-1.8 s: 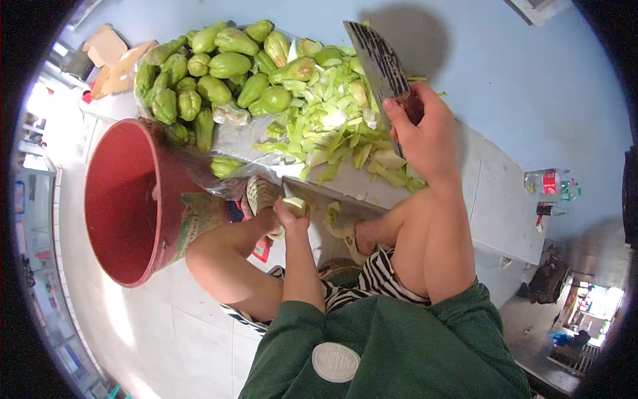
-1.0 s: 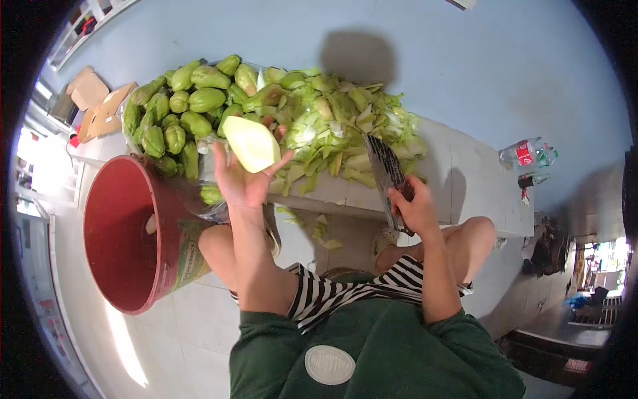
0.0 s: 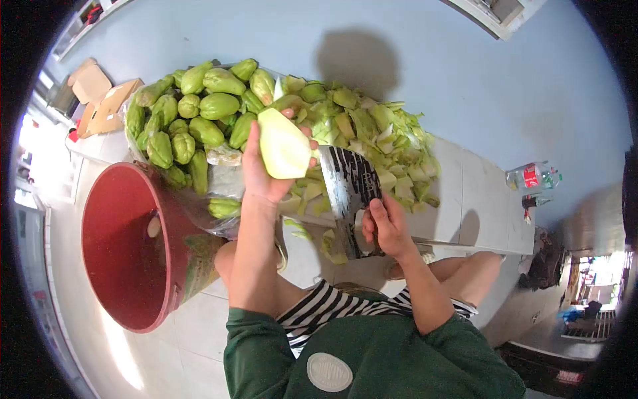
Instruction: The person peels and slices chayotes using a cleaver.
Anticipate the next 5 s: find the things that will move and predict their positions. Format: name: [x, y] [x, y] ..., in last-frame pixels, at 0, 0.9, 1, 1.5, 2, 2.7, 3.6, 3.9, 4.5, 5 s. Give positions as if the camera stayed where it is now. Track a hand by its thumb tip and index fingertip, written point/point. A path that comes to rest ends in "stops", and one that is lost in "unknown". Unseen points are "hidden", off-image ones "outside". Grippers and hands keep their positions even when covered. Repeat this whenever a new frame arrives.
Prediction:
black patterned cleaver: [352, 195] [362, 154] [359, 150] [357, 138] [357, 136] [349, 124] [308, 133] [289, 154] [282, 143] [277, 118]
pale peeled chayote: [283, 145] [324, 125] [322, 125] [334, 130] [332, 129] [326, 124] [277, 105] [271, 109] [270, 109] [281, 105]
left hand: [255, 123]/[292, 111] [314, 97]/[335, 107] [311, 97]/[329, 106] [320, 107]/[345, 111] [317, 104]/[339, 108] [319, 101]/[328, 98] [254, 103]/[274, 87] [249, 106]/[260, 89] [246, 109]/[258, 90] [256, 104]/[266, 88]
right hand: [373, 200]/[367, 210] [377, 156]/[374, 170] [374, 152]/[371, 168] [371, 144]/[367, 159] [368, 141]/[365, 158] [338, 142]/[356, 152] [330, 165]/[337, 156] [317, 190]/[318, 172] [308, 179]/[311, 168] [301, 153]/[307, 147]

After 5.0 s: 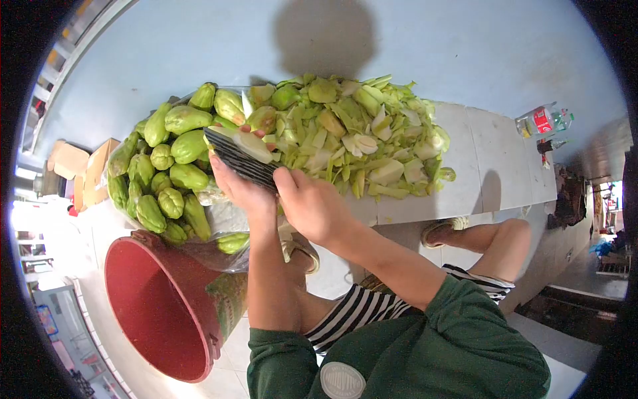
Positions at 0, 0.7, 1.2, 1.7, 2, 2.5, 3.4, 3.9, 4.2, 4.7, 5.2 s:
black patterned cleaver: [242, 162] [318, 150] [308, 168] [313, 167] [313, 165] [303, 157] [289, 146] [270, 159] [252, 200] [244, 195] [232, 182]
pale peeled chayote: [242, 144] [235, 154] [247, 155] [250, 155] [251, 153] [254, 156] [249, 141] [228, 151] [218, 158] [221, 158] [223, 153]
left hand: [212, 157]/[220, 128] [199, 153]/[227, 118] [210, 154]/[236, 128] [213, 151]/[242, 124] [214, 149]/[241, 122] [224, 152]/[250, 131] [242, 138]/[258, 120] [195, 161]/[208, 130] [189, 175]/[196, 140] [193, 176]/[198, 140] [198, 169]/[201, 135]
right hand: [283, 192]/[288, 183] [329, 169]/[334, 176] [321, 179]/[334, 191] [326, 175]/[337, 189] [328, 172]/[340, 190] [316, 164]/[327, 182] [302, 157]/[314, 171] [300, 191]/[310, 181] [290, 228]/[294, 215] [285, 224]/[287, 212] [272, 209]/[277, 199]

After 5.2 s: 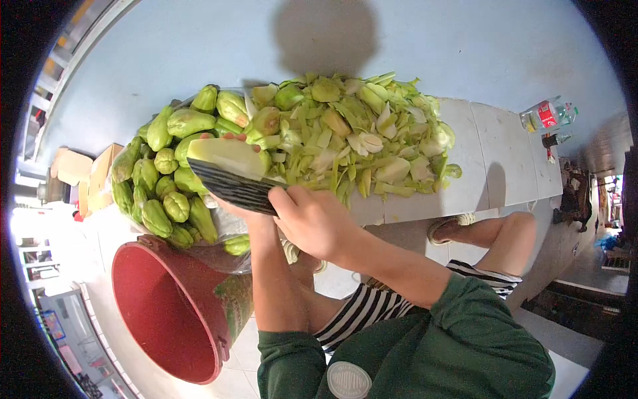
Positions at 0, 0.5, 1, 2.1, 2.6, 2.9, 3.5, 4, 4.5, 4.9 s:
black patterned cleaver: [237, 187] [235, 178] [272, 132] [354, 137] [410, 146] [453, 179] [451, 180] [440, 184] [433, 183] [419, 189]
pale peeled chayote: [227, 157] [230, 154] [245, 155] [285, 161] [282, 177] [291, 187] [186, 324] hidden hidden hidden
left hand: [203, 174]/[204, 139] [209, 168]/[212, 136] [211, 155]/[230, 131] [294, 160]/[291, 146] [291, 182]/[274, 161] [302, 196]/[283, 173] [187, 324]/[184, 334] [184, 272]/[188, 265] [230, 235]/[228, 234] [229, 233]/[230, 232]
right hand: [278, 212]/[284, 203] [277, 208]/[280, 197] [301, 164]/[312, 155] [374, 160]/[383, 153] [425, 170]/[432, 168] [459, 197]/[462, 194] [461, 199]/[464, 200] [452, 204]/[454, 202] [445, 201]/[450, 197] [431, 206]/[437, 200]

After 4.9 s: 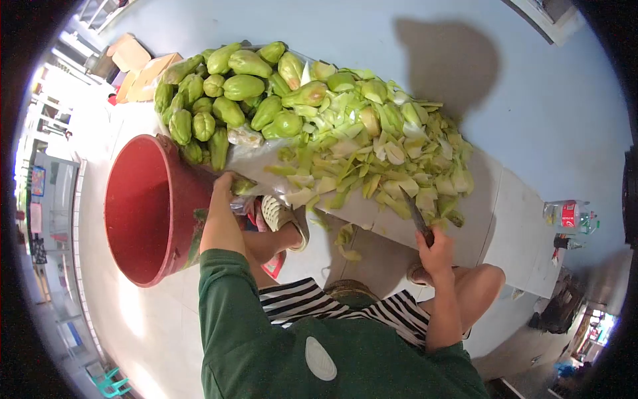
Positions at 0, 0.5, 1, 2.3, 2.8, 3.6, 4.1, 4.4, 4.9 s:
black patterned cleaver: [415, 212] [406, 216] [410, 231] [356, 167] [383, 149] [360, 173] [340, 172] [254, 213] [309, 185]
green chayote: [241, 186] [245, 188] [250, 195] [315, 154] [330, 123] [291, 123] [279, 125] [294, 137] [302, 143]
left hand: [236, 172]/[237, 173] [245, 179]/[244, 180] [253, 187]/[246, 181] [304, 161]/[308, 125] [296, 124]/[324, 109] [256, 112]/[300, 111] [262, 126]/[294, 124] [264, 150]/[290, 145] [282, 152]/[300, 150]
right hand: [418, 232]/[426, 231] [410, 237]/[420, 236] [413, 254]/[421, 249] [367, 220]/[385, 205] [381, 181]/[394, 173] [350, 194]/[356, 203] [346, 205]/[357, 194] [307, 223]/[310, 219] [344, 214]/[358, 206]

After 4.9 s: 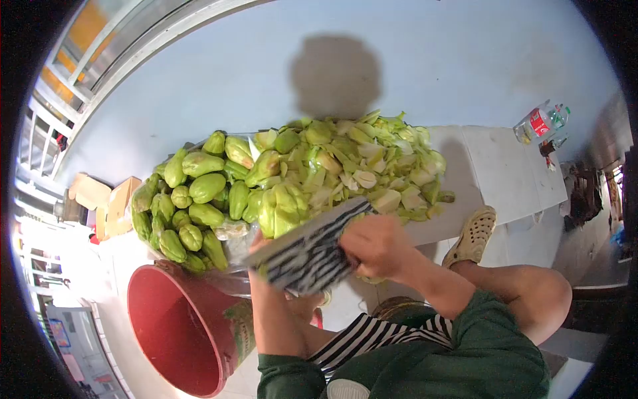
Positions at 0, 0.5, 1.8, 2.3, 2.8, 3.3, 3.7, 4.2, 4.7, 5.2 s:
black patterned cleaver: [307, 251] [326, 215] [351, 189] [301, 246] [300, 260] [343, 199] [342, 194] [318, 203] [343, 171] [304, 228]
green chayote: [282, 213] [277, 221] [271, 234] [298, 202] [299, 201] [304, 213] [278, 204] [291, 211] [291, 209] [292, 195]
left hand: [270, 231]/[284, 219] [259, 245]/[290, 214] [262, 250]/[292, 188] [315, 222]/[305, 194] [317, 220]/[302, 188] [319, 225]/[304, 189] [285, 218]/[273, 184] [297, 218]/[275, 182] [293, 220]/[279, 184] [299, 203]/[277, 175]
right hand: [348, 258]/[355, 247] [347, 231]/[355, 221] [364, 216]/[371, 215] [336, 252]/[339, 243] [338, 262]/[344, 255] [362, 214]/[366, 207] [360, 217]/[367, 212] [341, 217]/[346, 209] [360, 192]/[367, 188] [338, 244]/[346, 234]

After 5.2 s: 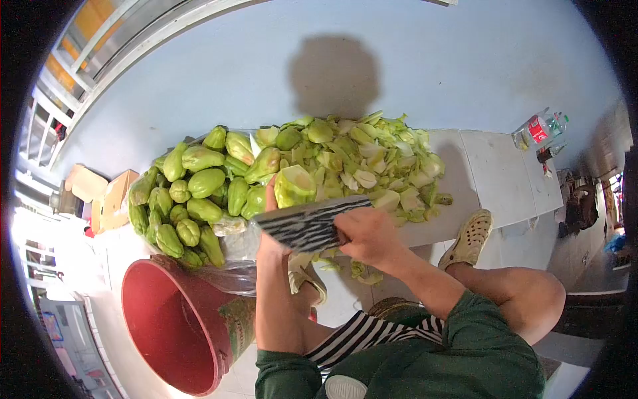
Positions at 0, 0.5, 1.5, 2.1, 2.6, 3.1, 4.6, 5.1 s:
black patterned cleaver: [307, 224] [324, 208] [325, 199] [335, 187] [331, 203] [340, 180] [289, 274] [291, 277]
green chayote: [295, 192] [293, 209] [291, 203] [294, 208] [291, 204] [303, 199] [269, 224] [281, 226]
left hand: [302, 200]/[280, 171] [303, 225]/[285, 180] [298, 221]/[283, 178] [302, 236]/[285, 186] [296, 218]/[280, 181] [301, 218]/[294, 180] [246, 215]/[279, 216] [256, 220]/[283, 217]
right hand: [340, 241]/[348, 231] [346, 225]/[351, 216] [352, 222]/[357, 214] [355, 208]/[362, 202] [345, 218]/[349, 210] [363, 201]/[366, 196] [323, 269]/[322, 267] [322, 272]/[324, 272]

